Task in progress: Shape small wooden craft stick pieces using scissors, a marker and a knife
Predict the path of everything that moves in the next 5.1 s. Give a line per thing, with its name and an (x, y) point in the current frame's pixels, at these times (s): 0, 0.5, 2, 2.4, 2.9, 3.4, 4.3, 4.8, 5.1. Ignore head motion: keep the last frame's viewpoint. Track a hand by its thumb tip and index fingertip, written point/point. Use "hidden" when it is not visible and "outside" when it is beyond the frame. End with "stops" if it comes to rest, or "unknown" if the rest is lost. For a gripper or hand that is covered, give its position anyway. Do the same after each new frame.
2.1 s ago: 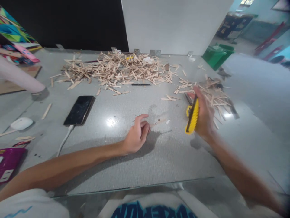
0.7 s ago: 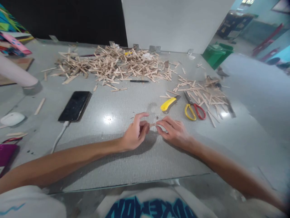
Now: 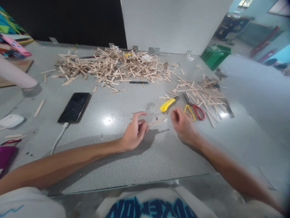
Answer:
red and yellow scissors: (191, 106) (191, 106) (191, 106) (191, 106) (191, 106) (191, 106) (191, 106) (186, 101) (183, 98)
thin wooden craft stick: hidden hidden (138, 107) (154, 131) (174, 119) (175, 112) (161, 114) (164, 116) (164, 116)
notched wooden craft stick: hidden hidden hidden (130, 98) (129, 99) (138, 104) (152, 104) (154, 98) (153, 98)
left hand: (146, 123)/(146, 116) (147, 123)/(146, 117) (143, 101)/(138, 104) (156, 132)/(157, 128) (130, 95)/(128, 98) (133, 103)/(131, 105) (149, 112)/(147, 111) (149, 106)/(146, 107) (150, 105)/(149, 111)
right hand: (171, 112)/(172, 118) (161, 127)/(157, 125) (160, 122)/(156, 117) (161, 125)/(155, 121) (168, 118)/(164, 117) (172, 112)/(170, 113) (166, 115)/(165, 117) unknown

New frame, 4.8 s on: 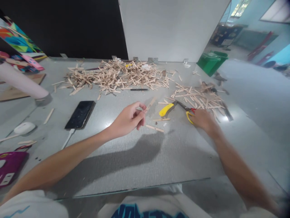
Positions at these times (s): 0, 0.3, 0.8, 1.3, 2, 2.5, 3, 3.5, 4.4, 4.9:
red and yellow scissors: (183, 106) (180, 103) (160, 130) (161, 132) (161, 132) (161, 133) (162, 131) (163, 131) (163, 131) (164, 128)
notched wooden craft stick: (151, 104) (149, 105) (147, 113) (150, 120) (151, 120) (152, 122) (151, 118) (152, 119) (151, 120) (147, 113)
left hand: (148, 112)/(145, 113) (148, 110)/(148, 116) (150, 114)/(152, 120) (153, 121)/(155, 128) (153, 122)/(156, 127) (153, 123)/(156, 129) (154, 120)/(155, 127) (154, 121)/(156, 128) (154, 121)/(157, 129) (149, 115)/(150, 120)

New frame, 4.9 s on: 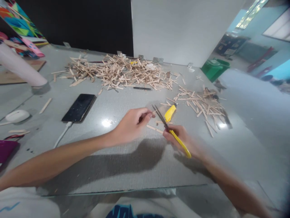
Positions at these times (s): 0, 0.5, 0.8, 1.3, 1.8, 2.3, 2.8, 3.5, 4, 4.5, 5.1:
yellow utility knife: (170, 112) (170, 112) (170, 112) (170, 112) (170, 112) (170, 112) (174, 108) (177, 110) stops
red and yellow scissors: (169, 130) (196, 114) (199, 114) stops
flat wooden craft stick: (155, 129) (155, 129) (155, 129) (167, 116) (164, 117) (158, 133) stops
thin wooden craft stick: (163, 122) (163, 122) (163, 122) (163, 122) (163, 122) (162, 122) (167, 114) (164, 116) (159, 123) (158, 120) (163, 124)
notched wooden craft stick: (154, 113) (152, 104) (152, 103) (155, 108) (156, 110) (154, 107) (157, 112) (161, 123) (162, 124) (160, 124) (170, 121)
left hand: (153, 115)/(153, 121) (149, 112)/(148, 113) (150, 111)/(148, 113) (153, 117)/(157, 113) (153, 120)/(158, 114) (150, 115)/(151, 113) (150, 118)/(150, 118) (160, 128)/(156, 130) (161, 135)/(158, 133) (166, 133)/(160, 133) (162, 134)/(161, 120)
right hand: (161, 132)/(167, 138) (195, 117)/(200, 119) (162, 131)/(162, 131) (173, 120)/(173, 122) (172, 124)/(172, 124) (168, 124)/(163, 124) (172, 118)/(169, 119) (170, 122)/(166, 121) (166, 128)/(164, 126) (161, 133)/(161, 133) (165, 133)/(167, 136)

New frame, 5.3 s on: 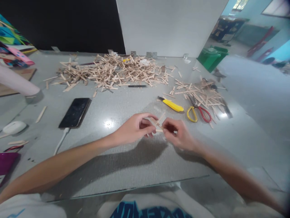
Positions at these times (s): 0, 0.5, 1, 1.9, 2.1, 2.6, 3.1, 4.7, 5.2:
flat wooden craft stick: (158, 130) (157, 130) (160, 117) (162, 117) (160, 119) (158, 119) (154, 123) (147, 139) hidden
thin wooden craft stick: (153, 122) (157, 126) (158, 123) (162, 120) (162, 121) (159, 123) (158, 126) (148, 141) hidden
notched wooden craft stick: (161, 118) (156, 115) (151, 111) (157, 133) (155, 134) (153, 128) (155, 126) (143, 139) hidden
left hand: (158, 128)/(159, 122) (152, 125)/(156, 125) (149, 119)/(151, 123) (151, 124)/(160, 124) (150, 125)/(160, 125) (153, 121)/(154, 109) (162, 130)/(161, 123) (144, 129)/(154, 120) (110, 73)/(117, 95)
right hand: (162, 131)/(164, 134) (161, 125)/(161, 129) (165, 119)/(166, 124) (168, 116)/(169, 122) (167, 118)/(167, 124) (164, 119)/(166, 125) (162, 123)/(162, 128) (163, 120)/(163, 125) (161, 122)/(166, 133)

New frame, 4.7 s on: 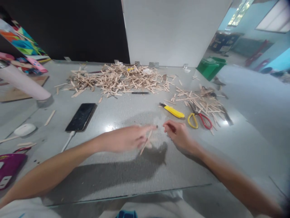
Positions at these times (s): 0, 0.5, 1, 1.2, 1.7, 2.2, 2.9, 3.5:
black smartphone: (82, 117) (82, 117) (82, 117) (82, 117) (82, 117) (82, 117) (84, 113) (74, 113)
pair of narrow wooden sticks: hidden hidden hidden hidden (190, 107) (158, 133) stops
left hand: (147, 134)/(156, 125) (119, 83)/(123, 101) (132, 99)/(128, 90) (133, 100)/(131, 93) (136, 105)/(137, 99) (127, 120)/(129, 117) (91, 112)/(76, 109) (84, 115)/(60, 107)
right hand: (165, 126)/(164, 130) (162, 127)/(168, 139) unknown

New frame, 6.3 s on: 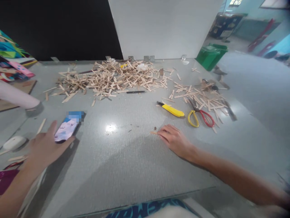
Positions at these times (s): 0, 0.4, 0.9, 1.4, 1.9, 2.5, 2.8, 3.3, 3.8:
black smartphone: (69, 127) (72, 120) (72, 121) (71, 122) (71, 122) (69, 123) (69, 123) (68, 123) (88, 129)
white charging cable: (40, 180) (49, 161) (44, 177) hidden hidden (47, 164) (52, 170) (59, 179) (65, 189)
left hand: (74, 133)/(59, 126) (75, 126)/(63, 119) (75, 129)/(61, 126) (76, 130)/(64, 127) (76, 130)/(58, 125) (112, 138)/(110, 139) (69, 133)/(60, 131) (74, 131)/(58, 127) (97, 139)/(78, 126)

